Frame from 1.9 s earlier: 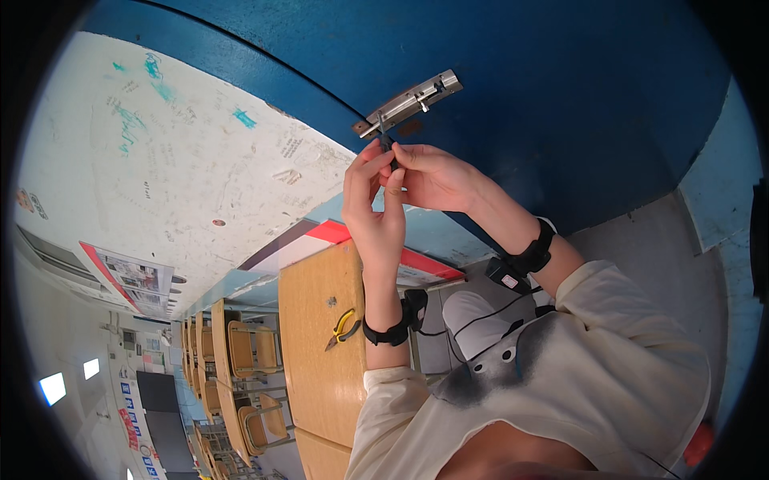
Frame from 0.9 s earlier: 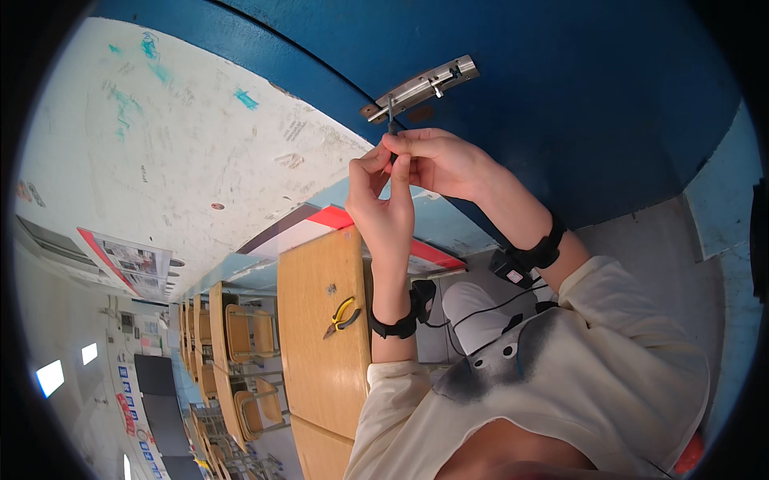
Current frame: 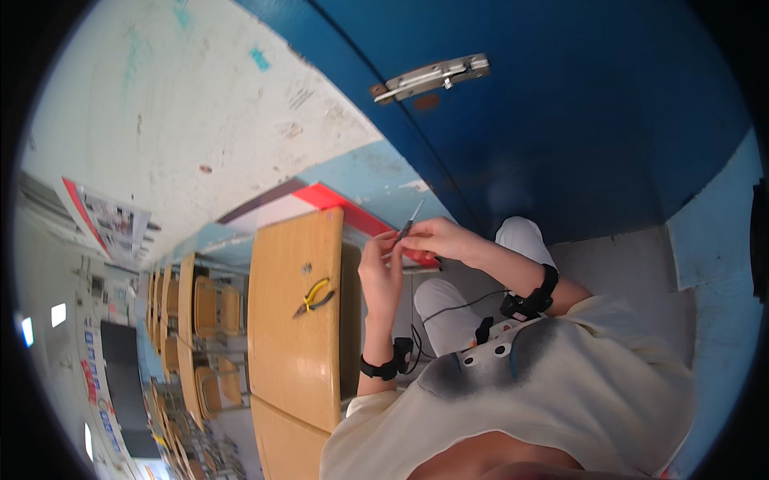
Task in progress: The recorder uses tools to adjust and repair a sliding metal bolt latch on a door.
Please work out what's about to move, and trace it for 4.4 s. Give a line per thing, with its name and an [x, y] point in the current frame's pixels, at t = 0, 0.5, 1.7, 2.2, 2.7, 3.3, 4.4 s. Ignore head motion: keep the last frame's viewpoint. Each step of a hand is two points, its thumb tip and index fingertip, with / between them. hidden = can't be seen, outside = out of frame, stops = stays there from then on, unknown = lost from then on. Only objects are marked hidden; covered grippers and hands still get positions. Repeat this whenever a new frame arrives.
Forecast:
small black-handled screwdriver: [407, 227] [286, 339] [297, 350] [297, 352] [300, 349] hidden hidden
left hand: [399, 243]/[391, 241] [290, 342]/[291, 349] [303, 332]/[305, 339] [306, 331]/[307, 338] [309, 333]/[307, 340] [300, 304]/[291, 302] [295, 254]/[291, 252]
right hand: [404, 241]/[400, 242] [507, 212]/[525, 189] [523, 190]/[543, 167] [522, 175]/[530, 162] [528, 165]/[525, 164] [537, 189]/[540, 172] [561, 242]/[554, 232]

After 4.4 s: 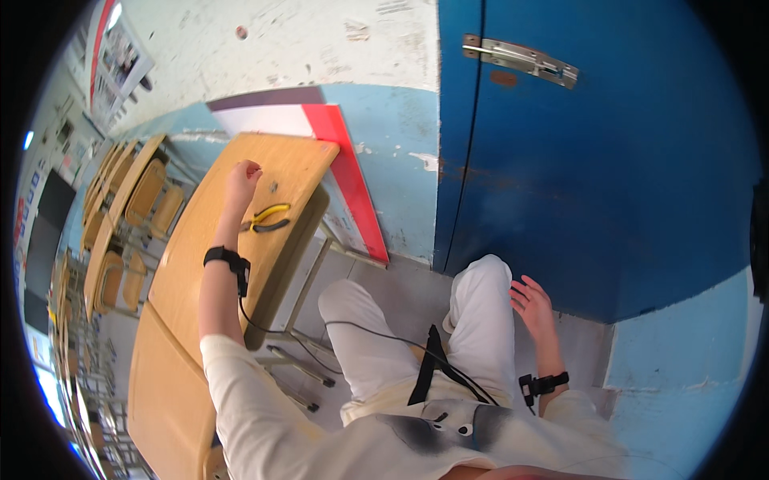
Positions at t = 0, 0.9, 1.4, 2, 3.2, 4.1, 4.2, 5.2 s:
left hand: [264, 172]/[262, 169] [471, 52]/[458, 46] [473, 51]/[465, 43] [464, 52]/[465, 45] [265, 187]/[267, 182] [272, 193]/[268, 191] [272, 193]/[268, 190] [461, 62]/[447, 61]
right hand: [531, 287]/[525, 276] [498, 234]/[496, 215] [491, 97]/[479, 59] [496, 94]/[476, 55] [499, 99]/[478, 51] [497, 96]/[477, 50] [496, 96]/[476, 51] [481, 91]/[474, 55]

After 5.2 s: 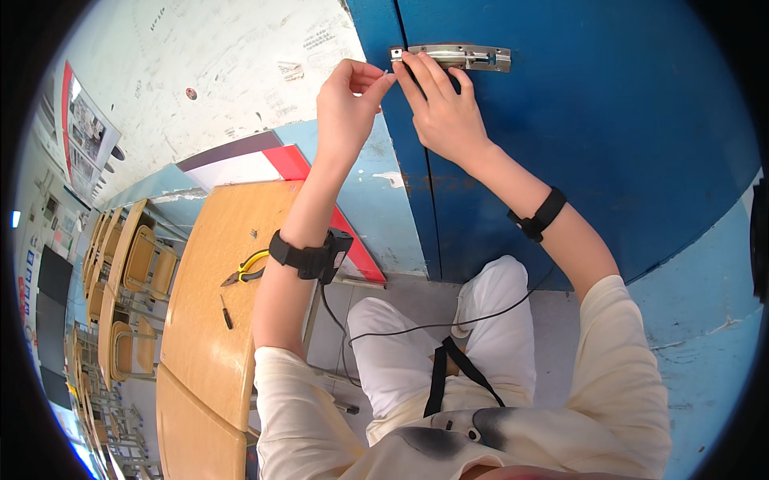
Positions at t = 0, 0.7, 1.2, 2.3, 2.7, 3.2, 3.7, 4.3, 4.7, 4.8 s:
small silver screw: [386, 72] [392, 56] [396, 55] hidden hidden [394, 60] hidden hidden hidden hidden
left hand: [392, 77]/[380, 80] [388, 56]/[381, 54] [393, 55]/[387, 55] [397, 47]/[389, 54] [397, 50]/[391, 59] [390, 51]/[389, 59] [391, 54]/[389, 58] [327, 195]/[324, 191] [228, 314]/[218, 322] [226, 313]/[215, 321]

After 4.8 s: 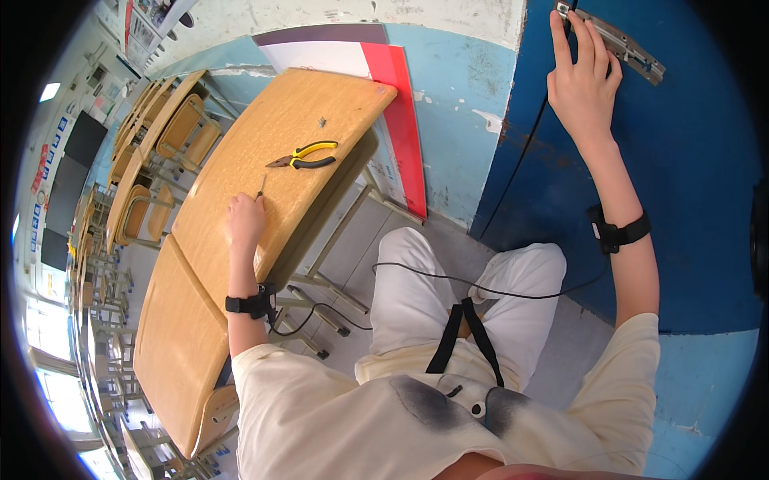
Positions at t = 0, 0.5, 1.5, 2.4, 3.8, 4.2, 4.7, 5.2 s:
small black-handled screwdriver: [261, 192] [446, 64] [625, 40] [632, 46] [614, 33] [622, 35] [614, 32] [619, 37]
left hand: [261, 194]/[245, 200] [399, 88]/[392, 94] [536, 33]/[516, 40] [552, 30]/[530, 30] [548, 36]/[558, 18] [548, 38]/[549, 25] [551, 39]/[546, 20] [549, 38]/[554, 24]
right hand: [565, 64]/[551, 17] [568, 66]/[558, 22] [560, 62]/[555, 24] [558, 62]/[555, 24] [564, 46]/[568, 33] [563, 42]/[572, 36] [559, 43]/[561, 32] [557, 41]/[570, 36]

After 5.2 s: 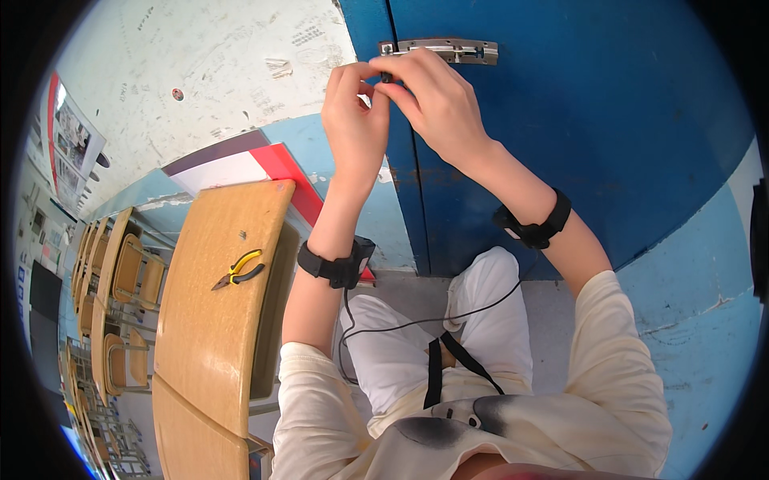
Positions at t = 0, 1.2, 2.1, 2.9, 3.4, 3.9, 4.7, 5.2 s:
small black-handled screwdriver: [386, 76] [391, 61] [387, 57] [409, 48] [394, 61] [402, 50] [395, 67] [404, 52]
left hand: [383, 83]/[381, 69] [352, 318]/[351, 309] [348, 323]/[344, 316] stops
right hand: [386, 86]/[393, 75] [392, 71]/[387, 62] [384, 68]/[386, 54] [396, 54]/[410, 51] [396, 74]/[394, 58] [392, 55]/[413, 54] [395, 80]/[387, 66] [392, 61]/[398, 51]

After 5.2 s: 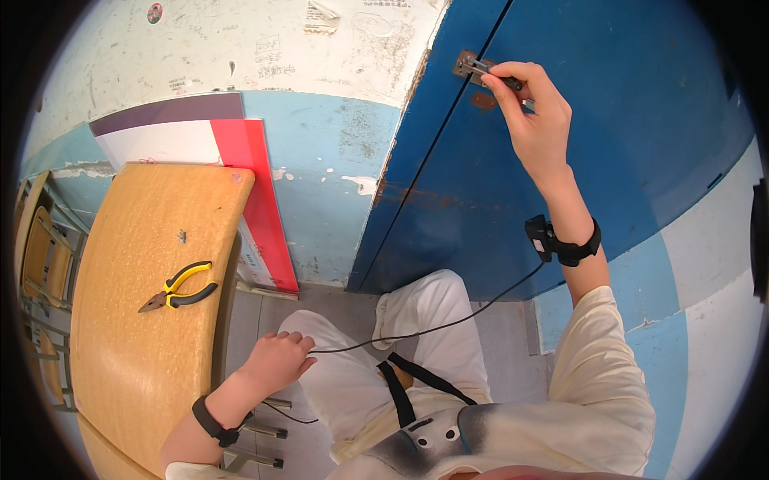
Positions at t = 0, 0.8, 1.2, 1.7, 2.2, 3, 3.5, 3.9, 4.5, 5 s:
right hand: [484, 80]/[495, 72] [487, 75]/[503, 76] [484, 90]/[486, 72] [495, 77]/[504, 67] [496, 70]/[509, 65] [490, 85]/[507, 87] [498, 87]/[502, 76] [500, 86]/[509, 78] [502, 90]/[501, 70] [504, 84]/[514, 79]

